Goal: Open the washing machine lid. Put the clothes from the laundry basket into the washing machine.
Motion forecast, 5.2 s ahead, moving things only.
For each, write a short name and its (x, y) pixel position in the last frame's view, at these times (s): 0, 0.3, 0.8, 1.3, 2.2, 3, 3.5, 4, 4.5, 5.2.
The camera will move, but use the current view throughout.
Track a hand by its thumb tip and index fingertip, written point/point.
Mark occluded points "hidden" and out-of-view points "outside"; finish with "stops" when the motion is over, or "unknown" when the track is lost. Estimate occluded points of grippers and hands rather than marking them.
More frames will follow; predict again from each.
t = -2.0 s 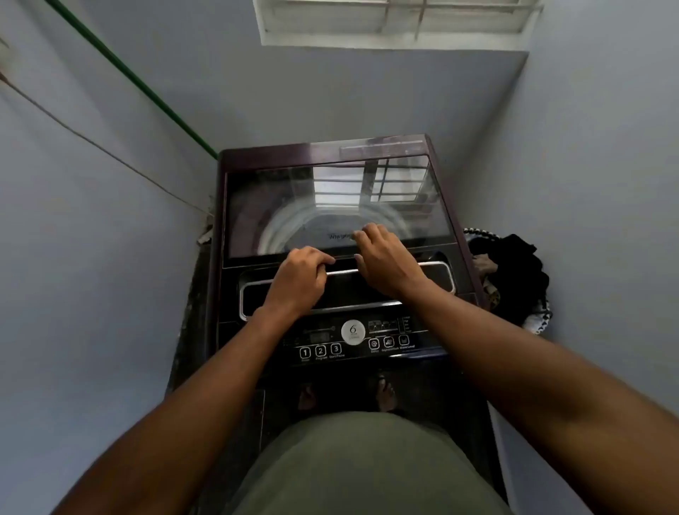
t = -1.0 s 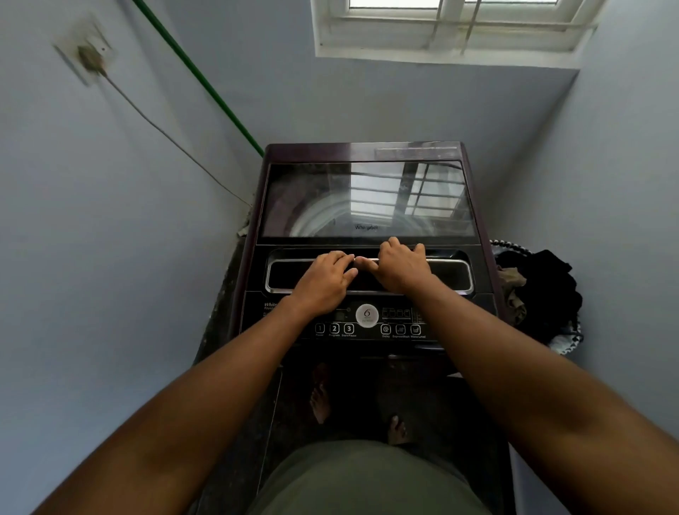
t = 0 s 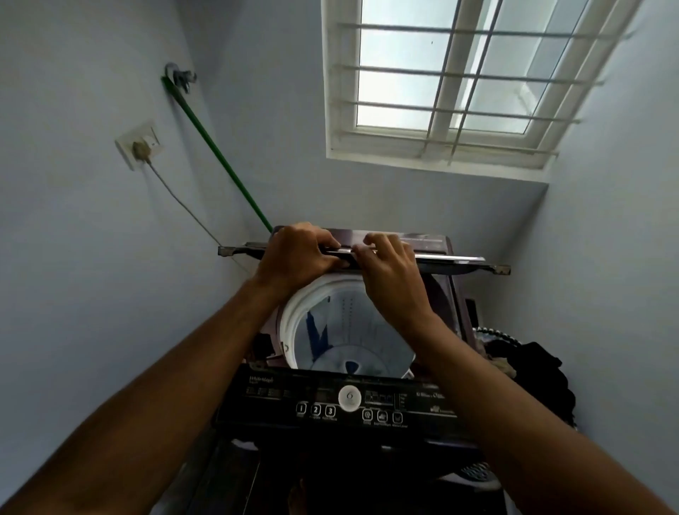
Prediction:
washing machine lid: (361, 256) (357, 240) (365, 211) (368, 194) (370, 195) (372, 200) (355, 190) stops
left hand: (349, 260)/(339, 245) (343, 225)/(338, 218) (350, 170)/(348, 162) (354, 127)/(353, 117) (347, 125)/(353, 106) (351, 146)/(350, 109) (376, 162)/(390, 150) (445, 258)/(463, 252) (512, 318)/(522, 318) (496, 360)/(500, 355)
right hand: (362, 260)/(359, 247) (368, 232)/(363, 216) (383, 177)/(377, 157) (384, 151)/(377, 115) (378, 150)/(379, 109) (374, 153)/(377, 113) (413, 167)/(413, 172) (485, 268)/(484, 272) (547, 349)/(544, 349) (507, 366)/(504, 353)

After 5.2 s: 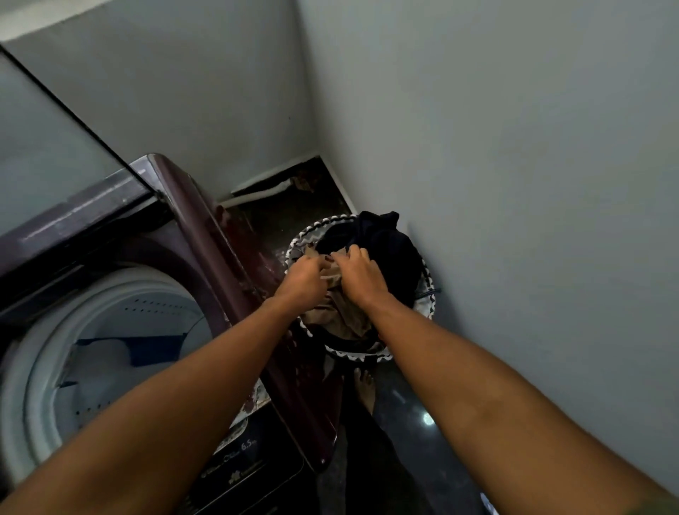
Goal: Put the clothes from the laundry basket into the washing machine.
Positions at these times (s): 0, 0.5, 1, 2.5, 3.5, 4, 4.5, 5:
tan garment: (334, 306) (336, 300) (326, 258) (91, 302) (180, 355) stops
black garment: (387, 253) (387, 253) (387, 253) (387, 253) (387, 253) (387, 253) (387, 253) (363, 278)
left hand: (323, 282)/(329, 267) (320, 281)/(318, 253) (302, 241)/(308, 246) outside/(8, 367) (75, 323)/(88, 321) (233, 249)/(237, 238) (339, 249)/(343, 239) (350, 260)/(353, 247)
right hand: (342, 272)/(335, 255) (333, 258)/(334, 260) (323, 212)/(317, 207) (51, 350)/(35, 352) (91, 318)/(85, 300) (276, 249)/(267, 242) (369, 260)/(378, 242) (372, 255)/(380, 251)

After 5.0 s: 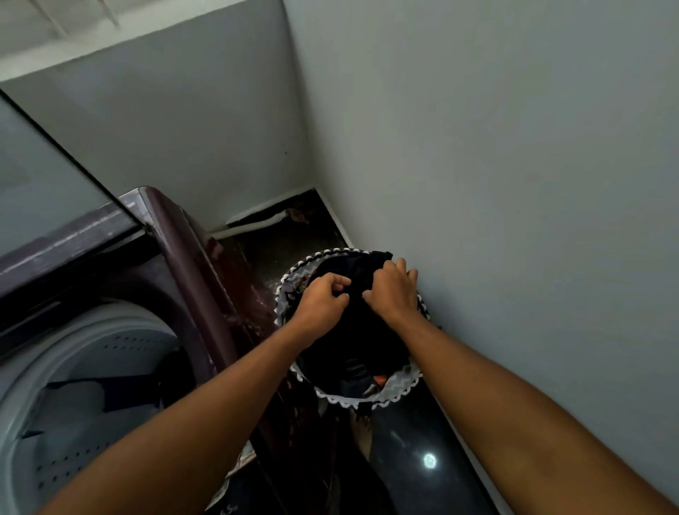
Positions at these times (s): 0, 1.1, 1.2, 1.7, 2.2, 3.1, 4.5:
black garment: (359, 313) (269, 340) (244, 346) (16, 389) outside (87, 400) (124, 380)
left hand: (345, 295)/(348, 281) (231, 295)/(222, 286) (175, 293)/(170, 282) outside outside outside outside
right hand: (367, 288)/(375, 285) (168, 215)/(191, 209) (96, 217)/(126, 207) outside outside outside (24, 393)/(25, 384)

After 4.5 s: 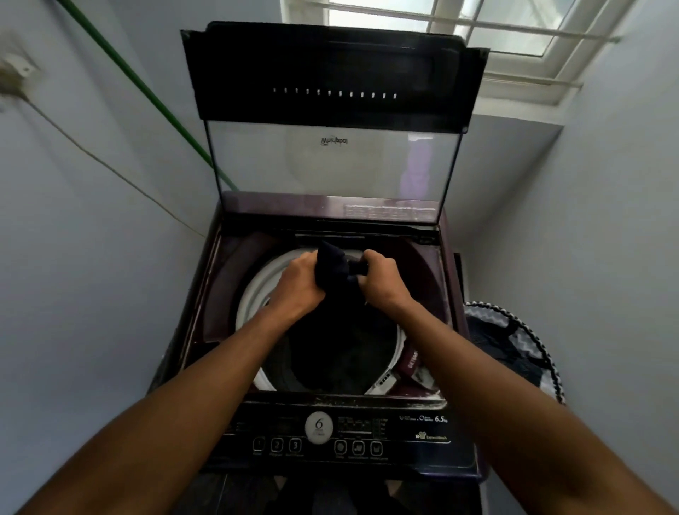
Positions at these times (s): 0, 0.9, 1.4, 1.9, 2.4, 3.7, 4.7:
black garment: (337, 303) (324, 326) stops
dark striped garment: (504, 348) (504, 348) (504, 348) (504, 348) (506, 370) (549, 324) (437, 295)
left hand: (328, 273)/(326, 269) (335, 316)/(330, 278) (472, 317)/(477, 281) (510, 364)/(510, 340) (505, 354)/(505, 336) (569, 306)/(561, 280) (449, 294)/(435, 252)
right hand: (358, 277)/(362, 272) (353, 302)/(355, 308) (481, 293)/(481, 301) (519, 373)/(517, 371) (507, 375)/(509, 372) (507, 358)/(508, 332) (450, 346)/(461, 300)

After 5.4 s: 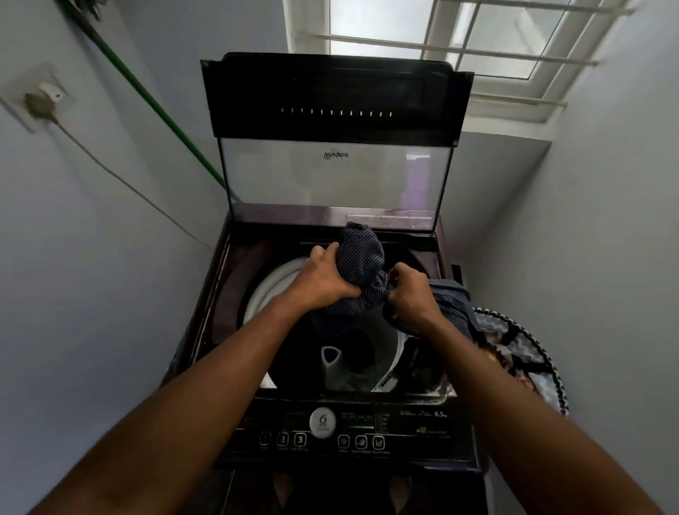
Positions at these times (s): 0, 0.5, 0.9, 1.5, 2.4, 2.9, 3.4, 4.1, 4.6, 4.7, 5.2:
dark striped garment: (373, 281) (393, 298) (426, 310) (426, 307) (339, 328) stops
colorful patterned cloth: (504, 363) (504, 363) (504, 363) (504, 363) (504, 363) (504, 363) (504, 363) (490, 383) (494, 375) (499, 374) (527, 365)
left hand: (361, 293)/(345, 257) (337, 318)/(313, 269) (382, 321)/(387, 304) (435, 315)/(437, 280) (333, 301)/(335, 286) (422, 299)/(433, 285) (514, 337)/(525, 334) (506, 357)/(506, 344) (499, 356)/(500, 337) (502, 361)/(502, 336) (552, 340)/(547, 331)
right hand: (389, 295)/(390, 285) (356, 316)/(357, 300) (427, 306)/(429, 271) (438, 297)/(435, 291) (331, 297)/(333, 297) (435, 299)/(432, 297) (515, 350)/(513, 347) (488, 363)/(495, 357) (502, 350)/(499, 353) (515, 353)/(513, 353) (536, 334)/(539, 332)

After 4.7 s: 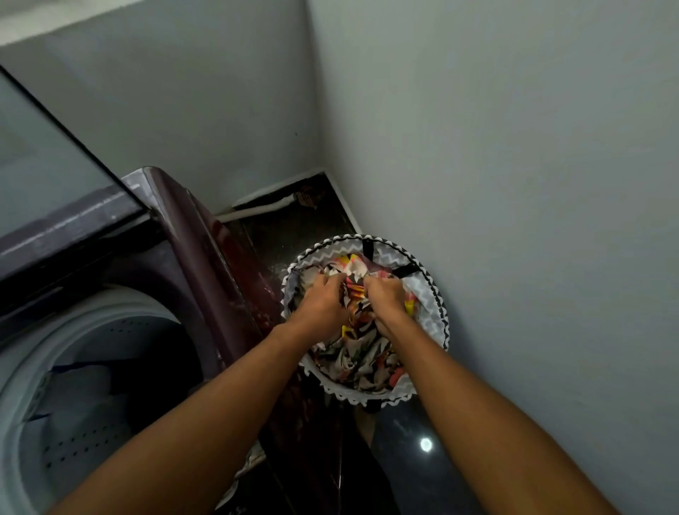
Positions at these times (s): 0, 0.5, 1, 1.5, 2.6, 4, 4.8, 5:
colorful patterned cloth: (356, 324) (349, 335) (305, 357) outside (153, 364) (151, 376) (43, 420) (104, 394)
left hand: (350, 311)/(344, 273) (355, 294)/(347, 281) (304, 288)/(277, 241) outside (37, 442)/(5, 427) (147, 346)/(146, 297) outside outside
right hand: (365, 285)/(363, 288) (353, 276)/(358, 267) (332, 300)/(317, 310) (58, 282)/(18, 310) (87, 409)/(99, 361) (136, 335)/(137, 324) outside outside

